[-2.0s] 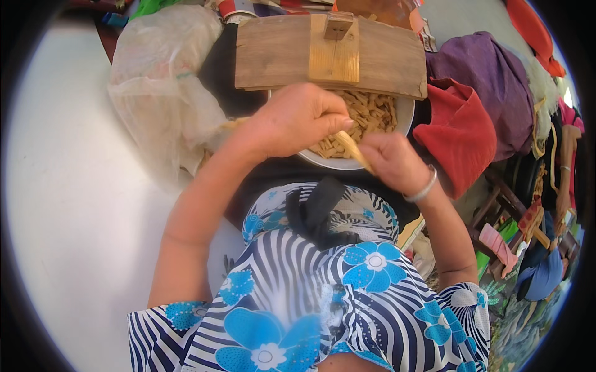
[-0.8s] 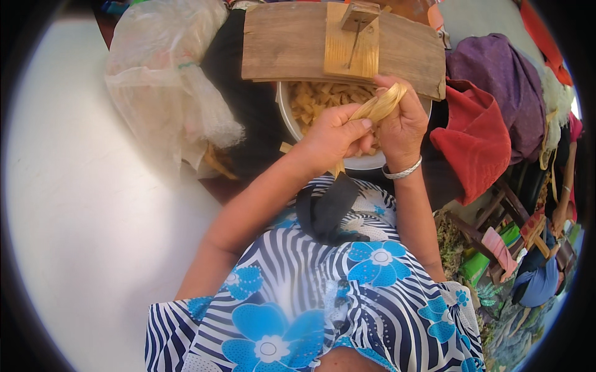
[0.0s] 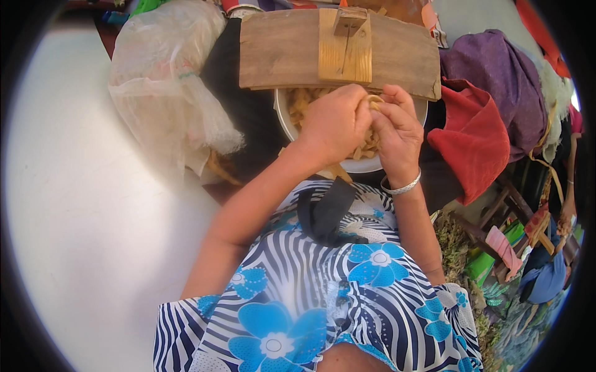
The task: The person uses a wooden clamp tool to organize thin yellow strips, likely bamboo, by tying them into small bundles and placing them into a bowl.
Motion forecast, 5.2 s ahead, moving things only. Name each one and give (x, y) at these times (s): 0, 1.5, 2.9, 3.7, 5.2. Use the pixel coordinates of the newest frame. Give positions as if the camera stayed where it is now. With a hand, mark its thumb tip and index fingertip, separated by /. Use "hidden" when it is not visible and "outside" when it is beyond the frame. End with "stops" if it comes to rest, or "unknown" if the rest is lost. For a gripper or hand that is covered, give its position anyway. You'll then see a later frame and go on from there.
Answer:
single thin yellow strip: (372, 104) (333, 100) (327, 108) (371, 134) (359, 134)
left hand: (368, 107)/(362, 96) (327, 98)/(328, 103) (331, 68)/(339, 66) (378, 146)/(377, 151) (362, 141)/(370, 120)
right hand: (372, 114)/(371, 105) (399, 79)/(388, 77) (373, 101)/(368, 96) (372, 105)/(380, 105) (358, 131)/(348, 133)

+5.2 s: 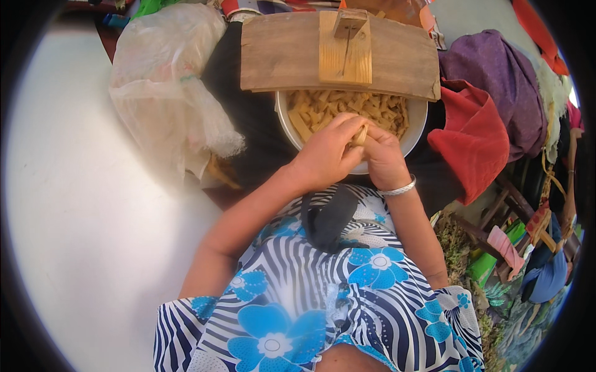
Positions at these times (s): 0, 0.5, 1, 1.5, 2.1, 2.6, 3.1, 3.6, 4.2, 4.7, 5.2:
single thin yellow strip: (359, 136) (356, 137) (361, 130) (345, 64) (353, 105) (367, 105) (363, 130) (362, 126) (363, 138) (358, 130) (352, 73)
left hand: (362, 142)/(370, 121) (341, 145)/(342, 146) (349, 130)/(348, 127) (330, 57)/(328, 55) (347, 107)/(339, 112) (369, 126)/(377, 121) (347, 134)/(355, 119) (364, 136)/(368, 120) (355, 151)/(355, 159) (337, 135)/(335, 131) (331, 71)/(336, 74)
right hand: (358, 133)/(348, 135) (380, 123)/(380, 107) (371, 132)/(367, 128) (366, 63)/(365, 62) (357, 109)/(367, 119) (367, 107)/(360, 91) (355, 125)/(346, 135) (361, 129)/(354, 123) (411, 93)/(407, 83) (381, 132)/(380, 127) (373, 72)/(369, 73)

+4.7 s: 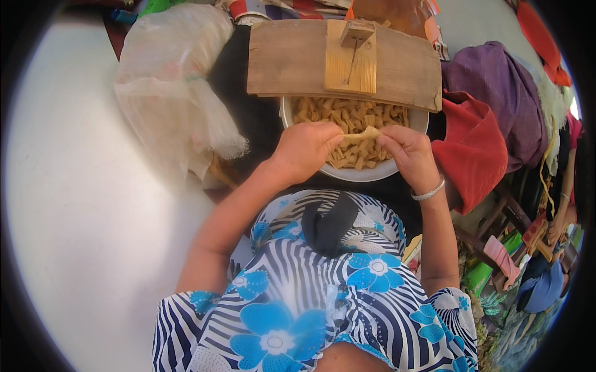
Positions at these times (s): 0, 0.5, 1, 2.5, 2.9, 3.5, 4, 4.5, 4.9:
single thin yellow strip: (359, 137) (356, 81) (353, 72) hidden hidden hidden hidden hidden hidden
bunch of long yellow strips: hidden hidden hidden hidden hidden hidden (244, 163) (216, 159) (250, 158)
translucent white plastic sack: (177, 90) (177, 90) (177, 90) (177, 116) (177, 124) (177, 124) (177, 124) (177, 124) (180, 118)
left hand: (339, 141)/(338, 138) (336, 78)/(340, 82) (332, 66)/(335, 71) (193, 143)/(200, 146) (219, 162)/(211, 153) (231, 173)/(229, 170) (302, 182)/(303, 171) (286, 168)/(270, 163) (216, 157)/(226, 158)
right hand: (382, 139)/(381, 135) (376, 81)/(372, 82) (376, 73)/(374, 74) (366, 154)/(365, 149) (367, 153)/(366, 148) (366, 151)/(365, 148) (373, 164)/(360, 145) (261, 161)/(260, 111) (265, 117)/(259, 127)

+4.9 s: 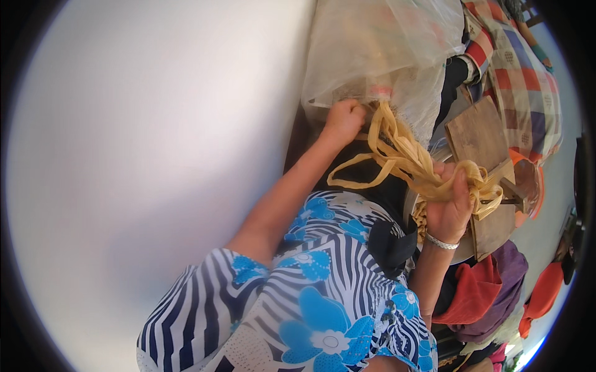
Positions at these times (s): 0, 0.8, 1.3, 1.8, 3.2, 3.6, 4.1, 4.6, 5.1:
bunch of long yellow strips: (419, 167) (420, 226) (390, 232) (435, 247) (419, 192) (406, 188) (382, 186) (391, 192) (441, 267)
translucent white plastic sack: (384, 56) (383, 47) (385, 33) (393, 50) (387, 54) (387, 54) (375, 55) (380, 45) (380, 56)
left hand: (363, 109)/(366, 118) (380, 87)/(395, 98) (380, 77)/(391, 77) (372, 93)/(382, 89) (433, 154)/(447, 134) (400, 206)/(404, 182) (327, 110)/(330, 108) (348, 114)/(355, 119) (353, 125)/(355, 118)
right hand: (463, 173)/(451, 169) (454, 329)/(470, 305) (394, 352)/(382, 308) outside/(469, 370) (412, 253)/(434, 239) (426, 209)/(435, 201) (357, 211)/(377, 177) (393, 226)/(400, 208) (453, 327)/(467, 316)

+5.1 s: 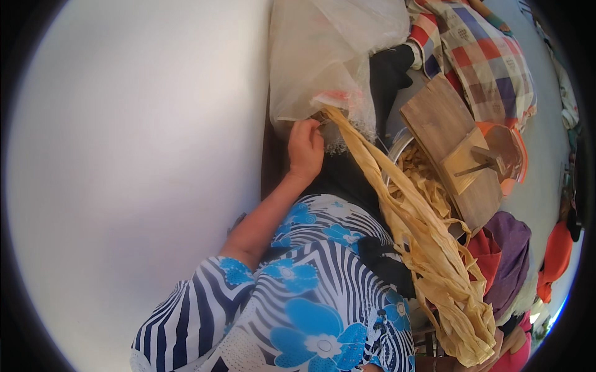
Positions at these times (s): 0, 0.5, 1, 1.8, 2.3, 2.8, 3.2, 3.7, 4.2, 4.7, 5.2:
bunch of long yellow strips: (433, 256) (449, 262) (437, 207) (436, 214) (460, 230) (438, 210) (418, 196) (418, 194) stops
translucent white plastic sack: (328, 60) (335, 64) (335, 64) (335, 64) (335, 64) (335, 64) (335, 64) (335, 64) (335, 64) (330, 49) (327, 48)
left hand: (315, 132)/(315, 125) (377, 165)/(388, 156) (385, 211)/(388, 208) (455, 284)/(460, 277) (476, 226)/(485, 214) (405, 203)/(416, 197) (406, 199)/(419, 185) (390, 168)/(396, 164) (299, 139)/(300, 141) (305, 124)/(303, 120) (289, 57)/(292, 55)
right hand: (460, 315)/(473, 299) (488, 313)/(503, 305) (411, 270)/(444, 243) (426, 275)/(437, 266) (442, 311)/(450, 301) (442, 243)/(467, 225) (421, 221)/(438, 207) (433, 219)/(442, 206) (407, 206)/(406, 205) (407, 206)/(408, 207) (407, 208)/(409, 209)

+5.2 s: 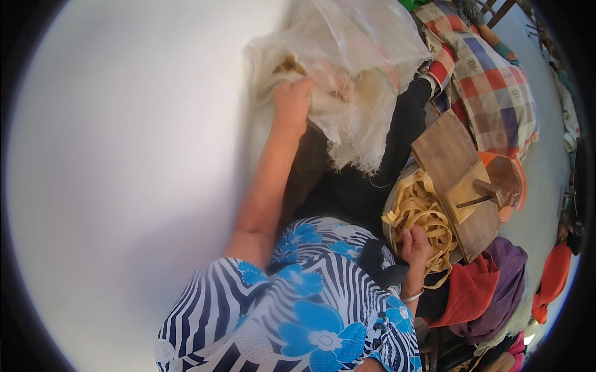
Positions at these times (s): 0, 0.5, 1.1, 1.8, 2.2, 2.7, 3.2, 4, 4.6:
translucent white plastic sack: (343, 79) (352, 41) (361, 25) (378, 25) (353, 35) (362, 31) (343, 38) (338, 41) (358, 66)
left hand: (305, 81)/(308, 79) outside (313, 93)/(316, 95) (371, 158)/(356, 120) (396, 72)/(385, 60) (348, 46)/(351, 45) (352, 74)/(351, 64) (363, 88)/(358, 77) (375, 145)/(384, 136)
right hand: (406, 233)/(408, 234) (405, 234)/(406, 239) (402, 236)/(403, 241) (437, 77)/(459, 62) (422, 51)/(419, 50) (355, 92)/(355, 88) (405, 84)/(409, 77) (365, 162)/(367, 148) (422, 267)/(426, 262)

